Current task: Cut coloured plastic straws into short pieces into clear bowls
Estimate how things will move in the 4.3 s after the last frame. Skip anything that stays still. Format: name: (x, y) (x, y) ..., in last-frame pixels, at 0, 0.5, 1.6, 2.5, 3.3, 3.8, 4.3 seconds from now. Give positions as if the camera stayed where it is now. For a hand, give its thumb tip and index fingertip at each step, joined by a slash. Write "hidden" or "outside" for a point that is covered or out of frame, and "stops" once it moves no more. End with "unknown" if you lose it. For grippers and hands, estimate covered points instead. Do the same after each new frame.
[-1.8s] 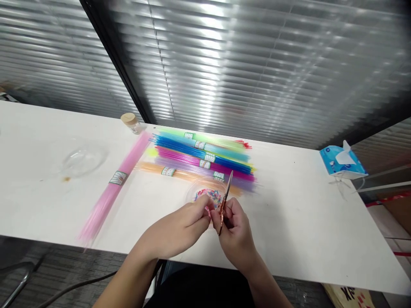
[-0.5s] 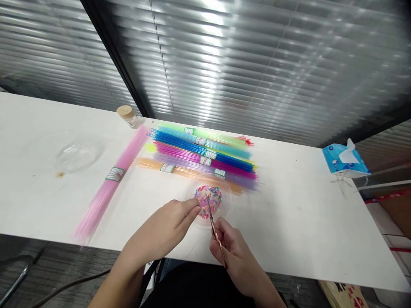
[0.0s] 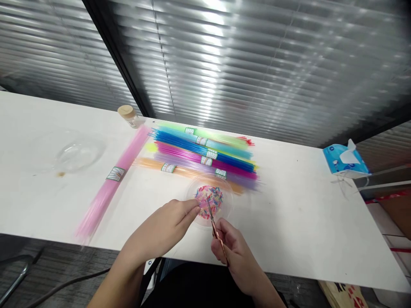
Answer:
right hand: (210, 239)/(221, 245) (210, 232)/(218, 243) (212, 227)/(215, 236) (213, 231)/(216, 241) (208, 235)/(212, 240) (210, 231)/(214, 239) (212, 235)/(216, 244)

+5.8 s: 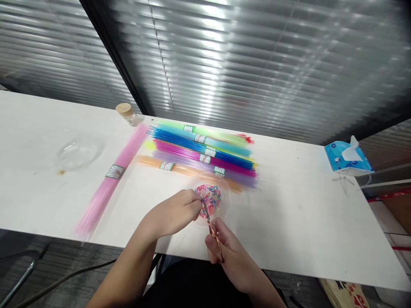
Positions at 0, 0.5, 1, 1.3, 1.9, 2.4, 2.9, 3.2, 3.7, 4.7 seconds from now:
rose-gold scissors: (211, 223) (213, 223) (236, 202) (259, 203) (285, 210) (259, 206) (260, 199) (254, 232) (242, 239) (239, 235)
small bunch of pink straws: (203, 199) (203, 199) (205, 199) (222, 201) (238, 206) (246, 213) (242, 213) (226, 203) (233, 209) (230, 206)
left hand: (200, 203)/(195, 219) (199, 202)/(194, 219) (203, 200)/(199, 214) (220, 204)/(226, 207) (239, 212)/(242, 204) (250, 226)/(254, 212) (246, 216)/(235, 233) (226, 204)/(214, 219) (234, 209)/(224, 227) (232, 207)/(223, 226)
right hand: (206, 232)/(213, 241) (207, 232)/(215, 237) (230, 212)/(241, 215) (253, 212)/(262, 215) (272, 214)/(280, 214) (249, 213)/(256, 215) (249, 205)/(259, 206) (247, 238)/(255, 234) (233, 247)/(238, 242) (233, 242)/(233, 250)

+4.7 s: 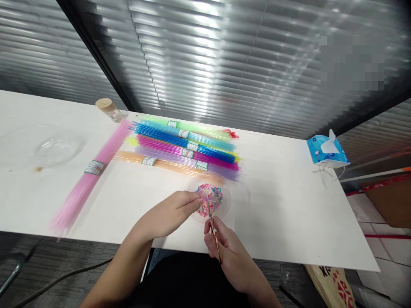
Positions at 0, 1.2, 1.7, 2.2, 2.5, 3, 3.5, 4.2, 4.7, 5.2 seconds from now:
left hand: (206, 198)/(198, 217) (206, 199)/(194, 215) (203, 198)/(190, 214) (203, 199)/(190, 211) (204, 200)/(192, 214) (204, 195)/(193, 210) (208, 201)/(197, 216) (204, 203)/(204, 218) (204, 204)/(202, 218) (205, 203)/(198, 218)
right hand: (204, 232)/(207, 241) (207, 232)/(211, 241) (207, 230)/(207, 239) (208, 224)/(207, 236) (208, 221)/(207, 234) (214, 229)/(211, 245) (209, 232)/(210, 249) (210, 232)/(207, 247) (211, 230)/(208, 245) (212, 226)/(206, 244)

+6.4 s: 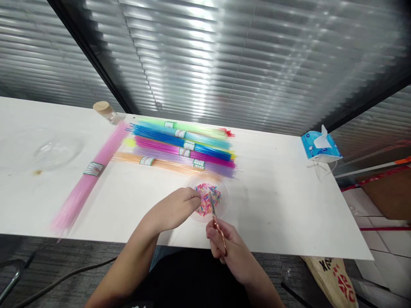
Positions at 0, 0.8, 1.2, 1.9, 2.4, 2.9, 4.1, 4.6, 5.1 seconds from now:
rose-gold scissors: (215, 219) (276, 221) (229, 202) (211, 194) (217, 194) (222, 202) (204, 217) stops
small bunch of pink straws: (202, 198) (197, 194) (196, 195) (201, 200) (199, 204) (189, 193) (196, 198) stops
left hand: (199, 200)/(195, 213) (196, 194)/(185, 206) (195, 196)/(186, 208) (197, 204)/(201, 217) (195, 206)/(195, 218) (189, 194)/(178, 209) (195, 197)/(194, 214) (194, 198)/(185, 209) (194, 199)/(187, 212)
right hand: (209, 226)/(212, 240) (271, 227)/(269, 225) (223, 208)/(222, 209) (202, 202)/(201, 209) (206, 201)/(206, 210) (209, 208)/(210, 218) (196, 224)/(197, 239) (199, 217)/(199, 236) (199, 216)/(200, 235)

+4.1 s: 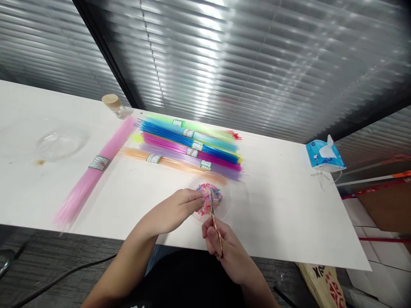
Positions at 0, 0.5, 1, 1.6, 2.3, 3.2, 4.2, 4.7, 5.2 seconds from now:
rose-gold scissors: (214, 219) (214, 218) (213, 216) (213, 222) (216, 221) (213, 219) (226, 212) (227, 209) (232, 202)
small bunch of pink straws: (206, 198) (205, 198) (204, 198) (208, 198) (213, 199) (211, 200) (213, 212) (215, 208) (213, 204)
left hand: (207, 198)/(203, 215) (204, 198)/(194, 209) (203, 200)/(196, 212) (209, 197)/(202, 213) (212, 199)/(207, 216) (210, 200)/(201, 213) (213, 216)/(205, 232) (216, 207)/(207, 222) (212, 202)/(203, 218)
right hand: (207, 226)/(206, 240) (209, 219)/(207, 237) (209, 217)/(208, 236) (210, 228)/(208, 244) (211, 227)/(211, 244) (207, 222)/(209, 240) (213, 215)/(205, 228) (215, 212)/(215, 222) (219, 207)/(220, 218)

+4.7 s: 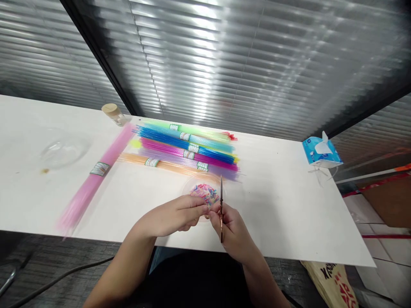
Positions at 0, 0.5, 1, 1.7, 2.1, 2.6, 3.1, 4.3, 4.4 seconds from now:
rose-gold scissors: (222, 208) (227, 201) (209, 227) (209, 219) (208, 217) (207, 214) (222, 222) (279, 288) (280, 293)
small bunch of pink straws: (210, 207) (208, 203) (203, 193) (206, 197) (205, 197) (204, 197) hidden hidden hidden
left hand: (210, 206)/(202, 222) (206, 201)/(198, 217) (205, 192)/(194, 209) (207, 198)/(198, 214) (204, 197)/(195, 212) (203, 198)/(194, 209) (201, 194)/(193, 209) (197, 193)/(199, 197) (197, 193)/(200, 197)
right hand: (210, 211)/(210, 221) (214, 206)/(216, 217) (194, 240)/(202, 243) (202, 226)/(204, 239) (201, 222)/(203, 238) (205, 214)/(201, 233) (212, 224)/(212, 236) (269, 287)/(258, 291) (269, 291)/(258, 294)

